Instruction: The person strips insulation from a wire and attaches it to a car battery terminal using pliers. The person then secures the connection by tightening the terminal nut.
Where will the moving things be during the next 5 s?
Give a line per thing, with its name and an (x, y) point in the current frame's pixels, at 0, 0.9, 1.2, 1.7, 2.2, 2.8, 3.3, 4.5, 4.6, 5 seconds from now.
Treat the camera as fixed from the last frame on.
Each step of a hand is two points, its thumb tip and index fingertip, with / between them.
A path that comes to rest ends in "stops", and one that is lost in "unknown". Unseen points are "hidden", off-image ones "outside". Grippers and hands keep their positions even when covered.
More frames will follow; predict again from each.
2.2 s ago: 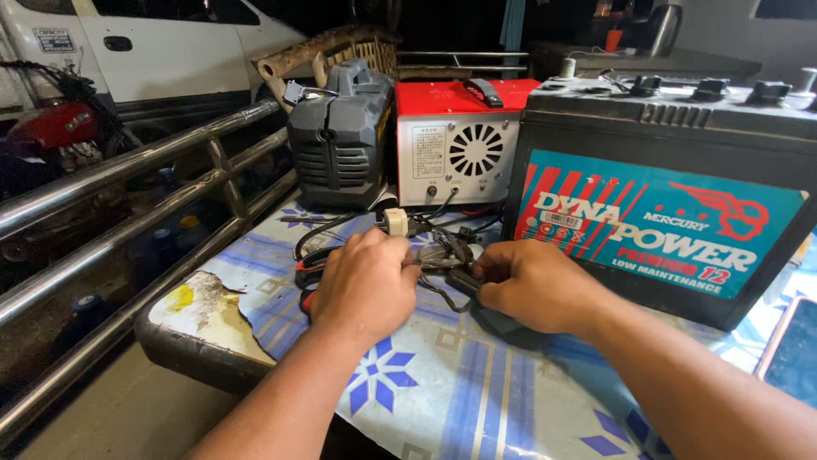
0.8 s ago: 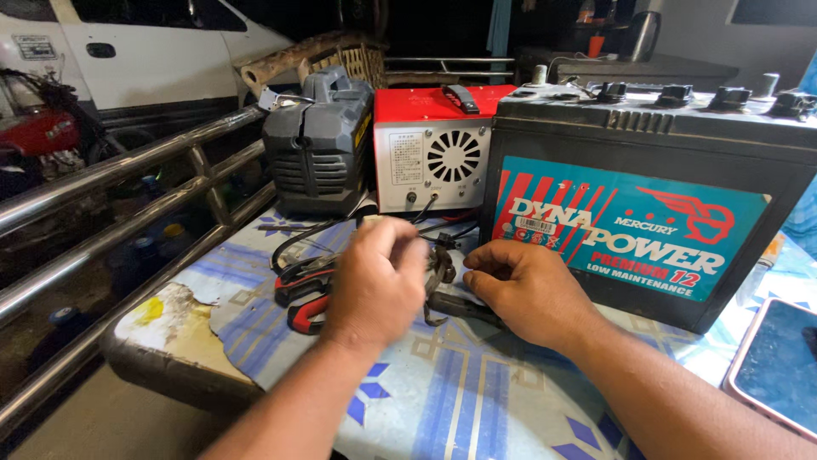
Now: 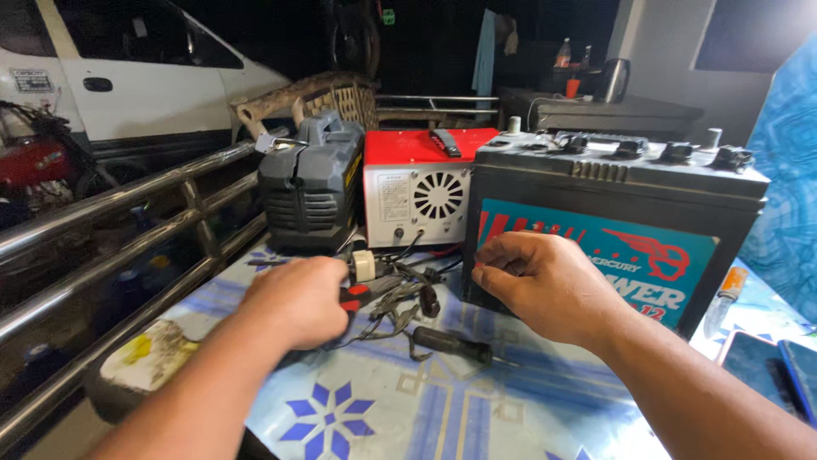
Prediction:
red and black scissors: (351, 298) (511, 184) (494, 194) (477, 200) (483, 186) (509, 173) (534, 168) (541, 164) (544, 164) (537, 165)
left hand: (333, 309)/(335, 296) (505, 216)/(495, 186) (487, 228)/(466, 189) (478, 236)/(460, 207) (478, 217)/(452, 174) (499, 204)/(487, 193) (520, 186)/(497, 189) (518, 167)/(502, 172) (519, 163)/(504, 166) (512, 166)/(486, 175)
right hand: (479, 275)/(485, 272) (628, 159)/(634, 142) (597, 133)/(601, 100) (539, 142)/(542, 133) (568, 111)/(572, 112) (567, 96)/(577, 93) (560, 101)/(572, 102) (558, 102)/(573, 96) (558, 105)/(571, 101) (565, 89)/(566, 106)

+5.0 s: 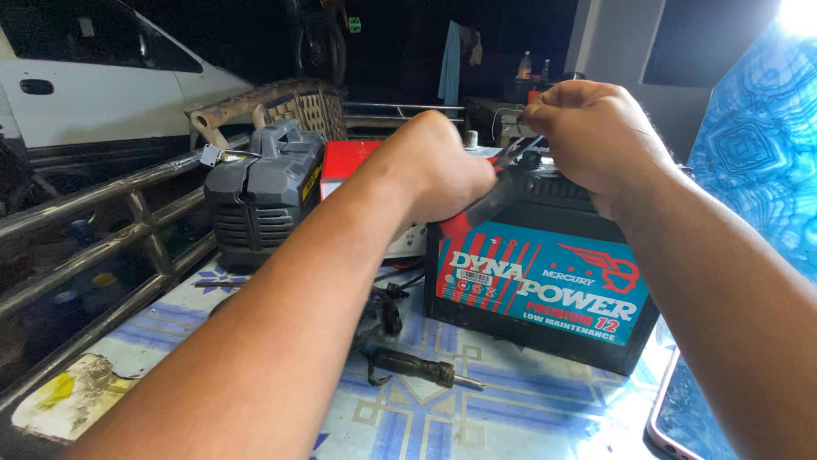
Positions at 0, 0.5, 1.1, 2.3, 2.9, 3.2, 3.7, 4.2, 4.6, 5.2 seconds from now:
red and black scissors: (495, 183) (464, 184) (481, 220) (549, 186) (468, 188) (468, 201) (451, 204) (490, 197) (451, 180) (432, 178)
thin silver wire: (503, 112) (517, 113) (508, 114) (516, 116) (523, 115) (509, 123) (490, 116) (500, 116) (511, 116) (520, 121)
left hand: (473, 182)/(448, 190) (461, 197)/(452, 202) (493, 187)/(500, 215) (539, 149)/(562, 174) (460, 162)/(484, 184) (477, 205)/(479, 219) (445, 226)/(434, 225) (484, 176)/(457, 182) (464, 171)/(434, 169) (438, 190)/(425, 186)
right hand: (524, 106)/(526, 122) (585, 120)/(569, 114) (557, 159)/(552, 152) (563, 144)/(573, 139) (571, 129)/(567, 128) (522, 158)/(527, 149) (520, 145)/(516, 138) (560, 111)/(547, 107) (579, 99)/(573, 90) (528, 215)/(545, 175)

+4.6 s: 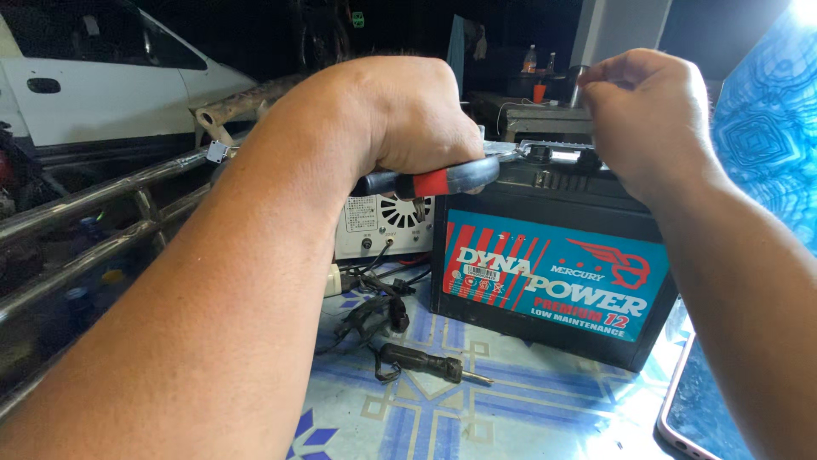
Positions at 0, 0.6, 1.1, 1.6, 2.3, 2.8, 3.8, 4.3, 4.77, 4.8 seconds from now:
red and black scissors: (457, 172) (438, 171) (430, 162) (432, 156) (439, 158) (440, 158) (368, 282) (317, 332) (334, 348) (331, 347)
black soldering iron: (429, 364) (429, 364) (429, 364) (429, 364) (429, 364) (429, 364) (429, 364) (417, 361) (398, 372) (396, 374)
left hand: (471, 162)/(439, 161) (444, 182)/(431, 179) (417, 182)/(420, 153) (434, 172)/(438, 156) (443, 174)/(443, 165) (447, 174)/(445, 165) (354, 237)/(381, 255) (301, 304)/(324, 285) (325, 353)/(315, 326) (322, 357)/(313, 330)
right hand: (586, 87)/(580, 79) (535, 206)/(552, 166) (536, 250)/(543, 216) (536, 252)/(539, 228) (536, 251)/(539, 230) (537, 252)/(540, 232) (494, 274)/(495, 245) (439, 370)/(433, 351) (382, 355)/(411, 347) (378, 359)/(411, 350)

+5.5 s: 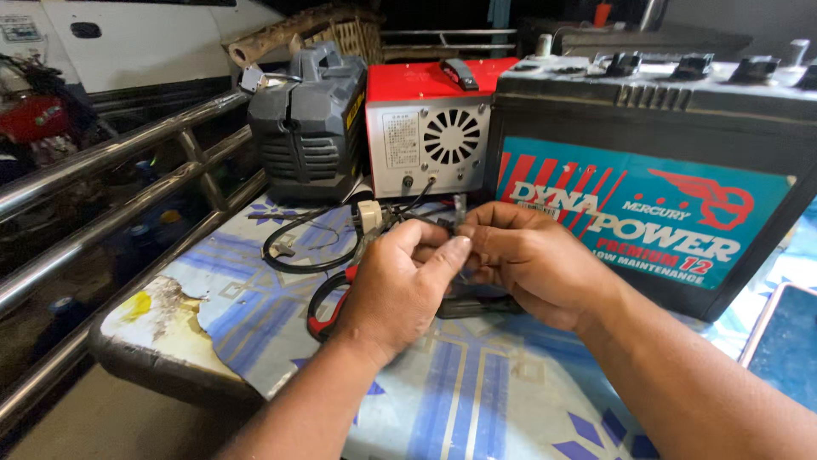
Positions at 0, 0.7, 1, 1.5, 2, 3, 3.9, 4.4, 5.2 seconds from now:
gray cord with black plug: (458, 224) (462, 238) (452, 236) (415, 210) (416, 221) (482, 232) (482, 261) (434, 258) (466, 228)
left hand: (459, 245)/(453, 252) (453, 254)/(456, 261) (448, 244)/(452, 258) (414, 228)/(417, 241) (405, 234)/(410, 237) (469, 239)/(470, 247) (366, 209)/(370, 213) (416, 255)/(404, 245) (465, 216)/(455, 213)
right hand: (470, 230)/(466, 233) (470, 222)/(459, 229) (463, 228)/(458, 235) (448, 239)/(453, 212) (431, 249)/(439, 243) (519, 234)/(497, 222) (521, 232)/(511, 231) (506, 244)/(498, 251) (494, 253)/(485, 257)

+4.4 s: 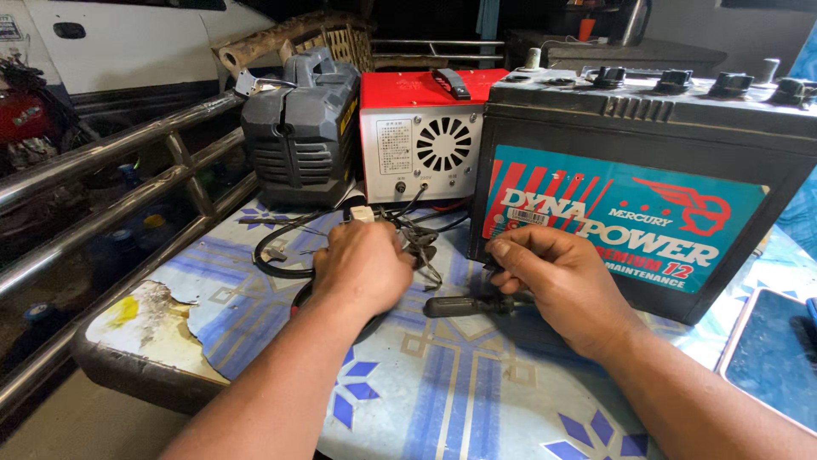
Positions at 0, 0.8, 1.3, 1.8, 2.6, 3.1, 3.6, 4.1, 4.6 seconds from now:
gray cord with black plug: (428, 262) (459, 232) (466, 231) (481, 236) (465, 252) (469, 251) (475, 263) (462, 236) (471, 247)
left hand: (409, 259)/(397, 249) (458, 220)/(448, 217) (480, 274)/(482, 250) (483, 251)/(466, 217) (425, 226)/(400, 184) (441, 244)/(441, 241) (472, 263)/(473, 254) (420, 229)/(419, 231) (460, 253)/(449, 255)
right hand: (498, 248)/(490, 255) (487, 257)/(478, 260) (494, 257)/(480, 251) (505, 243)/(493, 241) (500, 248)/(485, 256) (497, 260)/(487, 262) (500, 274)/(488, 269) (516, 236)/(511, 249) (530, 242)/(516, 248)

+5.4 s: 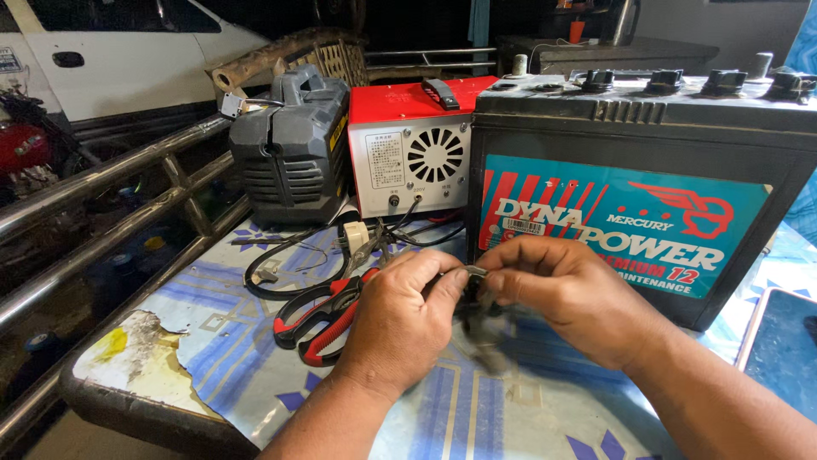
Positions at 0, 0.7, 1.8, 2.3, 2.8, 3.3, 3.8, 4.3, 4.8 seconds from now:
red and black scissors: (332, 307) (332, 307) (373, 305) (368, 332) (380, 311) (458, 347) (457, 329) stops
gray cord with black plug: (472, 273) (467, 284) (462, 265) (462, 263) (484, 242) (518, 229) (511, 235) (505, 241) (486, 211)
left hand: (463, 275)/(457, 276) (441, 287)/(444, 284) (354, 311)/(357, 291) (355, 329)/(346, 296) (378, 302)/(380, 292) (455, 312)/(450, 337) (467, 313)/(464, 333) (461, 319)/(458, 337) (459, 325)/(464, 336)
right hand: (495, 281)/(479, 279) (503, 298)/(502, 308) (499, 279)/(490, 274) (495, 279)/(498, 292) (516, 242)/(506, 252) (533, 224)/(527, 230) (528, 233)/(522, 227) (523, 244)/(519, 244) (525, 244)/(520, 250)

